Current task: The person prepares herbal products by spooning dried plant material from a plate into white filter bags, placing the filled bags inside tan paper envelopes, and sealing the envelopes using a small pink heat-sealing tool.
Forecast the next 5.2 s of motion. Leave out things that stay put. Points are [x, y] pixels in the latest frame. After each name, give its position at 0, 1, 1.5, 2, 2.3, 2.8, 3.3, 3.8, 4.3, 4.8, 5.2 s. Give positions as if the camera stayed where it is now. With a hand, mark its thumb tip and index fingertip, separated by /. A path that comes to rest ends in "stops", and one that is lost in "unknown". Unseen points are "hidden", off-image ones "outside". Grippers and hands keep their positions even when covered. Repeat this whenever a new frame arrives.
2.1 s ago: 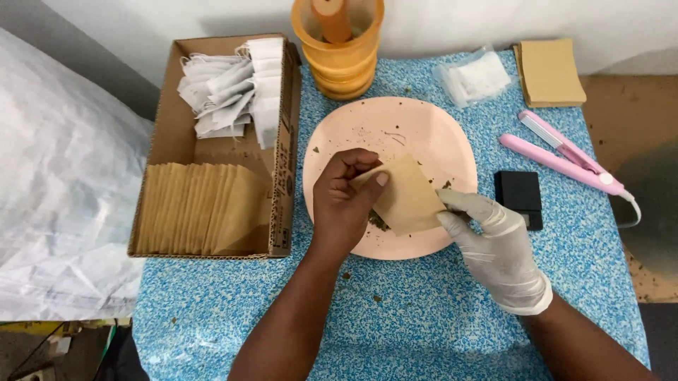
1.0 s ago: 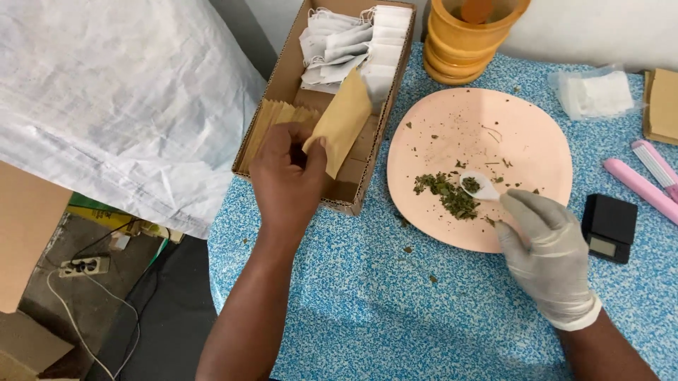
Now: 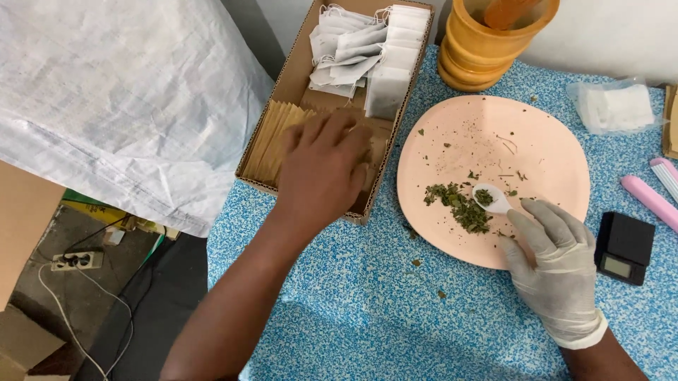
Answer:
tan paper envelope: [366, 159] [350, 167] stops
white filter bag with string: hidden hidden [362, 31] [360, 14] [399, 68] [523, 158] [560, 224] [532, 196] [516, 180] [522, 184] [523, 182]
left hand: [355, 160]/[365, 138] [315, 54]/[326, 58] [329, 18]/[333, 16] outside [404, 29]/[405, 23] [524, 150]/[537, 133] [576, 214]/[590, 196] [530, 196]/[534, 183] [507, 177]/[511, 169] [509, 177]/[519, 174] [512, 176]/[520, 173]
right hand: [507, 235]/[511, 215] [515, 236]/[520, 215] [516, 235]/[520, 214] [519, 235]/[523, 217] [525, 234]/[530, 216] [559, 232]/[587, 203] [542, 224]/[563, 202] outside/[675, 202] outside outside outside

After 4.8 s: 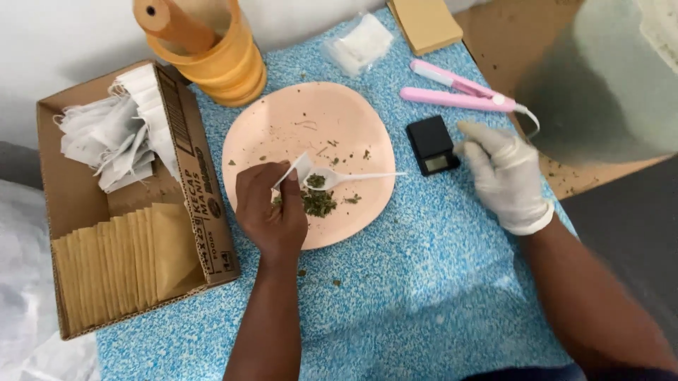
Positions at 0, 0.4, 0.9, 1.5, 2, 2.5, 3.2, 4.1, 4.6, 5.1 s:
white filter bag with string: [298, 170] [297, 168] [301, 168] [302, 167] [333, 180] [380, 198] [384, 188] stops
left hand: [287, 171]/[286, 167] [288, 168]/[287, 164] [292, 169]/[292, 166] [292, 168]/[293, 166] [327, 177]/[327, 175] [369, 190]/[365, 185] [345, 186]/[343, 176] [365, 190]/[347, 171] [386, 195]/[361, 166] [347, 190]/[351, 165]
right hand: [465, 140]/[459, 124] [458, 142]/[453, 123] [459, 142]/[454, 119] [459, 139]/[462, 114] [435, 163]/[428, 139] [399, 204]/[394, 172] [405, 197]/[400, 181] [405, 197]/[400, 181] [400, 201]/[395, 181] [400, 200]/[396, 181]

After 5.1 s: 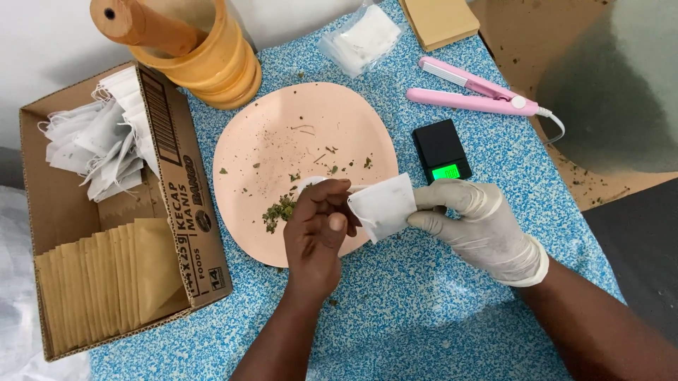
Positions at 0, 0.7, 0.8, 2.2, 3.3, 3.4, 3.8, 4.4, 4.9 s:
white filter bag with string: [382, 207] [380, 208] [379, 208] [440, 132] [437, 137] stops
left hand: [338, 215]/[346, 183] [389, 231]/[364, 182] [399, 238]/[367, 178] [360, 213]/[349, 181] stops
right hand: [402, 220]/[398, 199] [400, 223]/[395, 200] [402, 222]/[396, 198] [460, 149]/[457, 127] [472, 137]/[469, 118] stops

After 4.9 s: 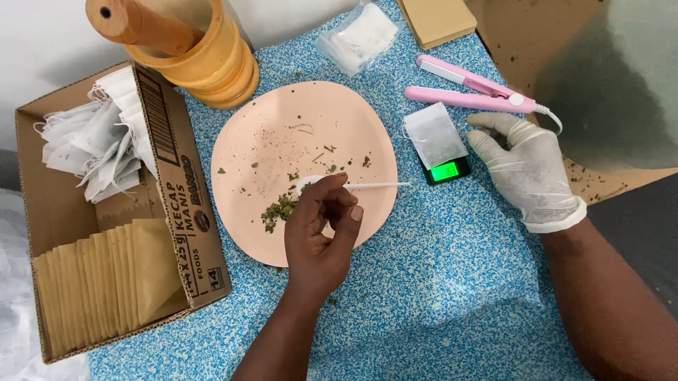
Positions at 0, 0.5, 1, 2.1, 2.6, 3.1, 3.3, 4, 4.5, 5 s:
white filter bag with string: [435, 134] [435, 134] [437, 131] [298, 163] [235, 160] [254, 168] [261, 172] [274, 175] stops
white plastic spoon: [353, 185] [353, 185] [353, 185] [353, 185] [349, 180] [342, 142] [350, 120] [353, 135] [356, 142] [355, 136]
left hand: [354, 209]/[344, 181] [354, 210]/[346, 182] [354, 210]/[345, 181] [295, 183]/[287, 177] [226, 173]/[223, 162] [239, 179]/[245, 195] [247, 182]/[242, 203] [257, 186]/[263, 190] [262, 186]/[264, 198] [262, 186]/[267, 196]
right hand: [469, 136]/[467, 117] [457, 142]/[456, 121] [464, 140]/[463, 114] [334, 184]/[335, 152] [356, 193]/[355, 184] [357, 155]/[352, 143] [352, 136]/[348, 122] [344, 145]/[352, 139] [354, 148]/[359, 147] [352, 146]/[357, 141]

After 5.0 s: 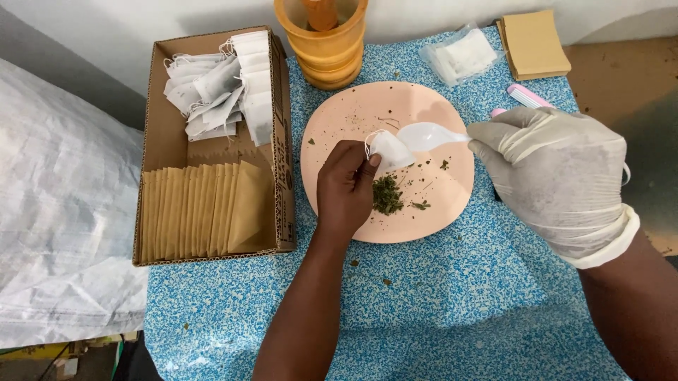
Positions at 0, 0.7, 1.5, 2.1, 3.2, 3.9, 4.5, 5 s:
white filter bag with string: [389, 151] [388, 151] [396, 143] [406, 148] [402, 145] [402, 147] [396, 144] [384, 133]
white plastic spoon: [454, 137] [453, 138] [449, 138] [443, 147] [444, 145] [440, 151] [447, 146] [463, 134]
left hand: [374, 157]/[371, 167] [374, 156]/[370, 167] [383, 165]/[362, 126] [377, 158]/[375, 134] [375, 156]/[373, 137] [375, 155]/[374, 136] [368, 152]/[365, 134] [356, 147]/[350, 133]
right hand: [470, 140]/[474, 138] [471, 143]/[470, 137] [462, 140]/[468, 139] [454, 148]/[450, 141] [463, 149]/[455, 141] [456, 155]/[447, 149] [467, 152]/[457, 143] [482, 142]/[477, 130]

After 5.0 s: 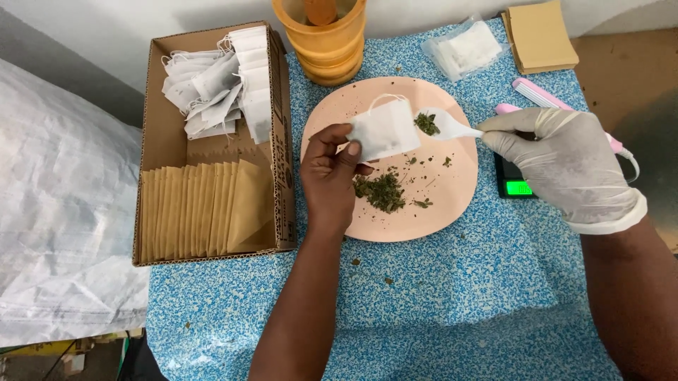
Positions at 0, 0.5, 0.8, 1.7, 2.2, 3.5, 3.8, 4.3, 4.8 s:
white filter bag with string: [383, 130] [365, 124] [369, 124] [422, 158] [418, 167] stops
white plastic spoon: [466, 130] [424, 174] [411, 182] [432, 187] stops
left hand: [355, 145]/[349, 131] [344, 145]/[325, 119] [358, 151]/[341, 126] [385, 161]/[390, 141] [408, 171]/[406, 158] [407, 175]/[399, 160] stops
right hand: [485, 139]/[479, 126] [444, 175]/[442, 167] [426, 180]/[423, 164] [427, 159]/[433, 152] [517, 154]/[506, 136] [532, 160]/[527, 138] [551, 161]/[550, 131] [548, 182]/[544, 137] [546, 185]/[540, 139]

